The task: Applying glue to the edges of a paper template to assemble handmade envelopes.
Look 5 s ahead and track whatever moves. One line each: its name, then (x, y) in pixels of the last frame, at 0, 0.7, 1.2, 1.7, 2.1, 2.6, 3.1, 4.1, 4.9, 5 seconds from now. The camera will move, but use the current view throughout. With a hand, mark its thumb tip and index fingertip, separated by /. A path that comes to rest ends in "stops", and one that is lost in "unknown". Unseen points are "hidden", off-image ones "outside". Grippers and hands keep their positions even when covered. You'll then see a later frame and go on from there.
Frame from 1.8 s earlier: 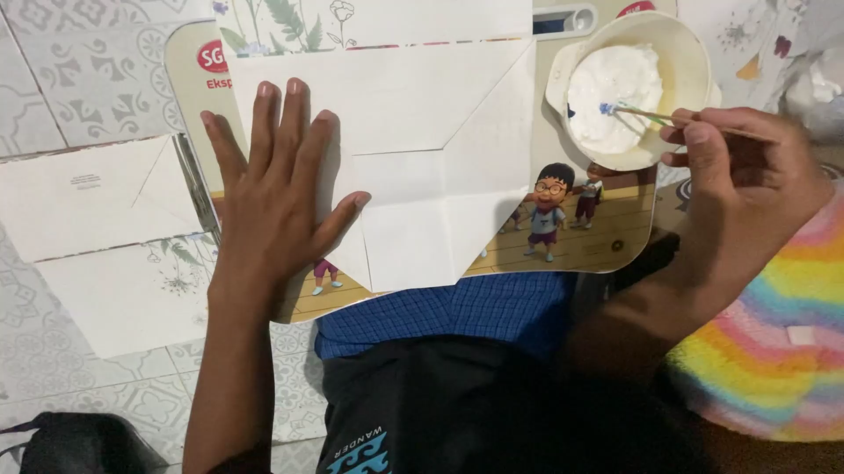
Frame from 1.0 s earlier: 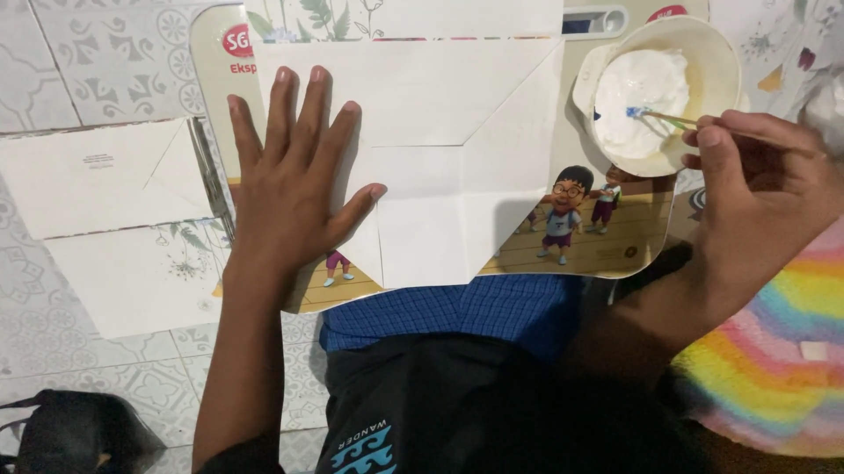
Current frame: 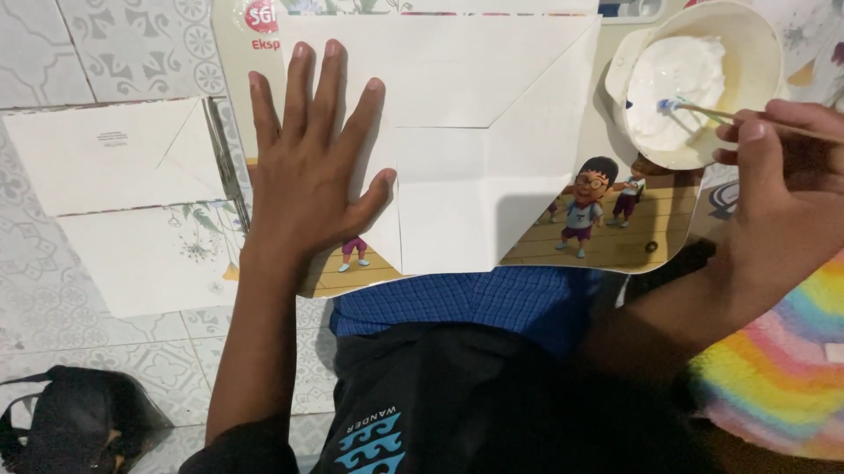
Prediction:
thin wooden glue brush with blue tip: (741, 118) (747, 112) (731, 121) (748, 126) (743, 112) (539, 294) (504, 305) (480, 291) (481, 305) (478, 308)
left hand: (389, 170)/(382, 81) (399, 166)/(390, 85) (409, 160)/(393, 84) (403, 160)/(405, 93) (405, 165)/(403, 99) (408, 162)/(403, 96) (409, 158)/(404, 92) stops
right hand: (757, 119)/(782, 105) (759, 119)/(775, 106) (731, 119)/(749, 109) (764, 130)/(781, 119) (765, 148)/(764, 132) (551, 314)/(574, 301) (486, 298)/(505, 295) (467, 295)/(472, 279) (471, 300)/(473, 296) (464, 297)/(471, 297)

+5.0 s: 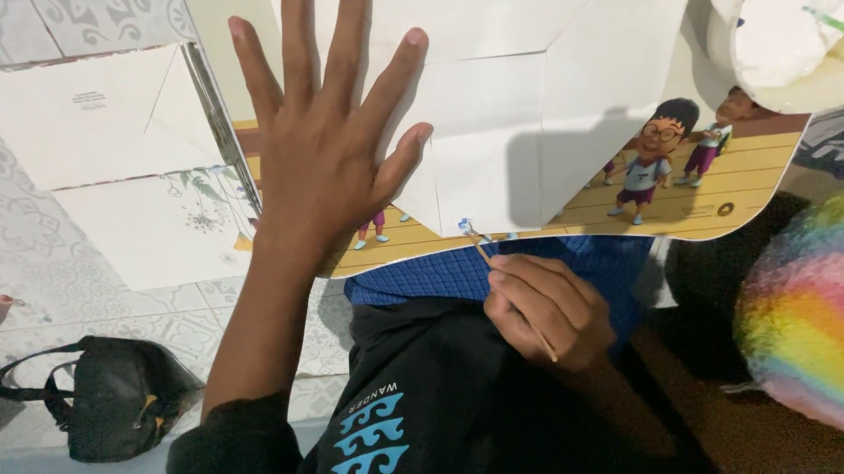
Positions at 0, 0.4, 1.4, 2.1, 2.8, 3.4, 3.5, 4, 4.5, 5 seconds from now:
thin wooden glue brush with blue tip: (509, 288) (546, 278) (512, 288) (527, 269) (521, 281) (504, 280) (517, 283) (510, 276) (495, 277) (526, 273)
right hand: (493, 276)/(502, 278) (530, 273)/(539, 268) (496, 284)/(502, 276) (521, 260)/(524, 262) (510, 270)/(512, 266) (484, 274)/(489, 270) (496, 278)/(505, 279) (490, 271)/(494, 266) (475, 276)/(480, 269) (517, 256)/(518, 257)

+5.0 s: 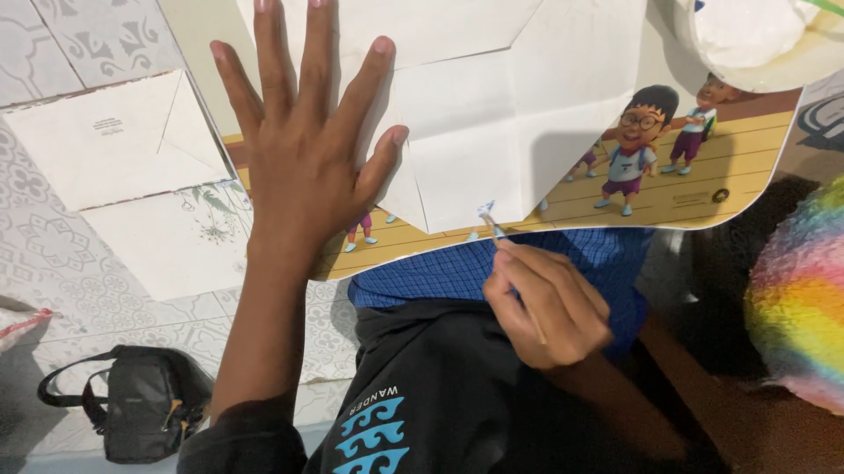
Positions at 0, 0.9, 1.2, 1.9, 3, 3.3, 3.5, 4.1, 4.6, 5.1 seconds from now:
thin wooden glue brush with blue tip: (514, 273) (502, 282) (476, 276) (505, 272) (494, 274) (539, 278) (534, 290) (488, 292) (549, 273) (508, 279)
right hand: (507, 256)/(505, 258) (485, 275)/(493, 272) (461, 269)/(467, 263) (493, 261)/(498, 255) (478, 268)/(485, 260) (521, 267)/(541, 257) (520, 274)/(536, 276) (479, 280)/(479, 282) (543, 252)/(550, 254) (499, 265)/(501, 266)

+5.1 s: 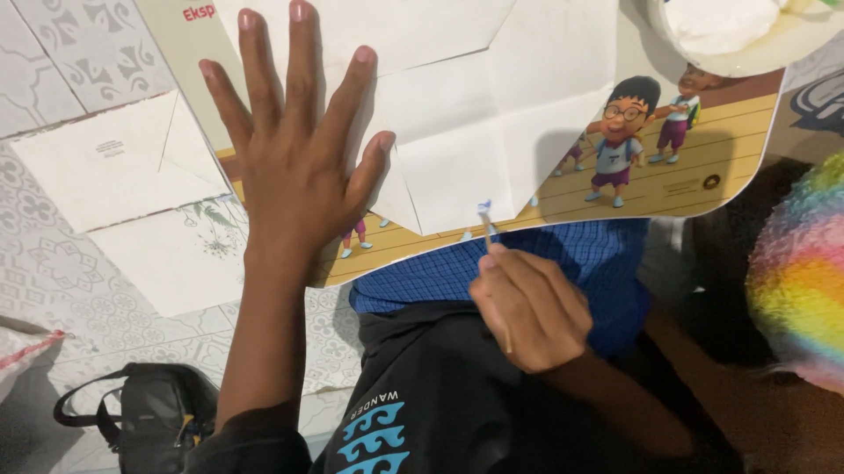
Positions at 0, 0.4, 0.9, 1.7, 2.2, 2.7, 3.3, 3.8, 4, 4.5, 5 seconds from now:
thin wooden glue brush with blue tip: (497, 276) (495, 275) (458, 278) outside outside outside (807, 70) outside (679, 203) (605, 226) (580, 239)
left hand: (394, 124)/(375, 43) (393, 122)/(374, 45) (392, 123)/(369, 47) (398, 137)/(370, 51) (394, 138)/(376, 60) (415, 162)/(376, 69) (395, 138)/(379, 65) (390, 142)/(380, 69) (394, 143)/(384, 72) (395, 146)/(387, 79) (393, 147)/(387, 80)
right hand: (488, 264)/(489, 264) (480, 263)/(486, 263) (443, 276)/(444, 272) (843, 105)/outside outside (829, 35)/outside (781, 39)/(801, 33) outside (657, 200)/(685, 183) (561, 210)/(582, 209) (546, 227)/(561, 213)

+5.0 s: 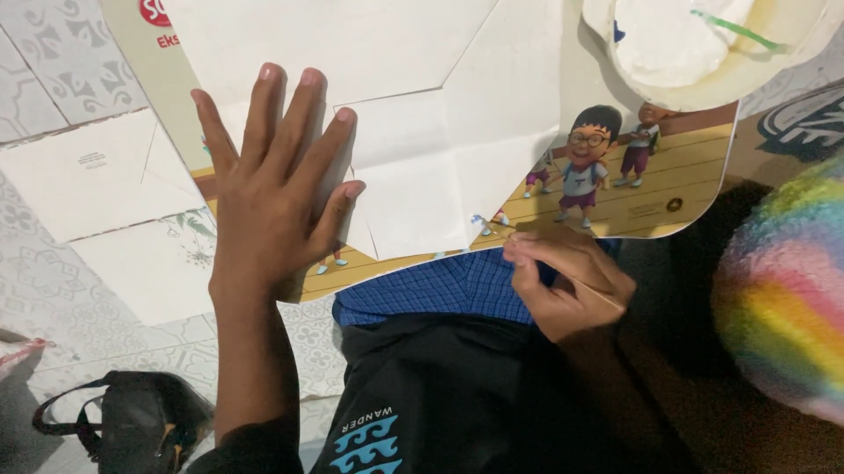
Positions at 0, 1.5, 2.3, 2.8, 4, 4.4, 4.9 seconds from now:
thin wooden glue brush with blue tip: (547, 262) (548, 260) (535, 272) (564, 264) (514, 279) (514, 275) (513, 288)
right hand: (516, 250)/(528, 238) (517, 249)/(527, 232) (513, 254)/(517, 246) (525, 250)/(541, 236) (498, 262)/(498, 255) (495, 265)/(495, 257) (495, 270)/(495, 264)

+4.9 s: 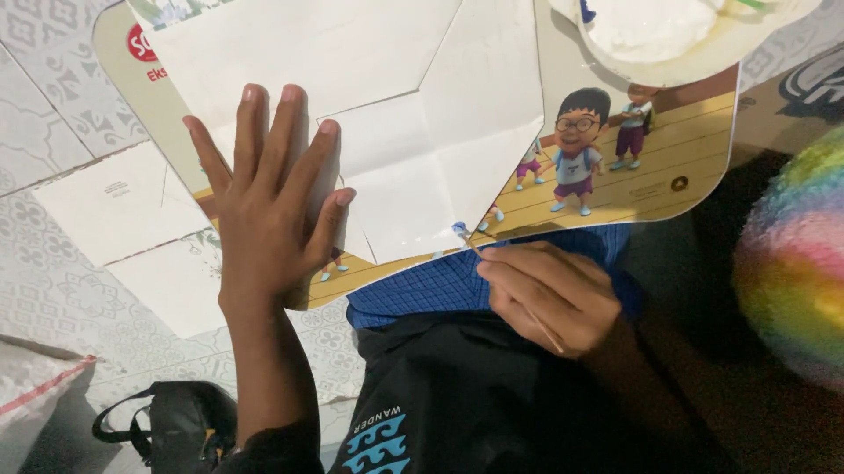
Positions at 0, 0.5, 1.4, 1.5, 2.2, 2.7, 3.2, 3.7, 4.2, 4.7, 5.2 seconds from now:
thin wooden glue brush with blue tip: (510, 288) (560, 237) (540, 240) (540, 243) (556, 230) (546, 241) (564, 220) (554, 228) (533, 252) (534, 256) (565, 222)
right hand: (492, 271)/(489, 266) (532, 231)/(537, 215) (515, 227)/(519, 211) (511, 235)/(514, 216) (525, 219)/(530, 208) (509, 235)/(516, 221) (524, 211)/(540, 193) (529, 215)/(538, 197) (510, 247)/(512, 241) (508, 251)/(508, 230) (528, 213)/(542, 200)

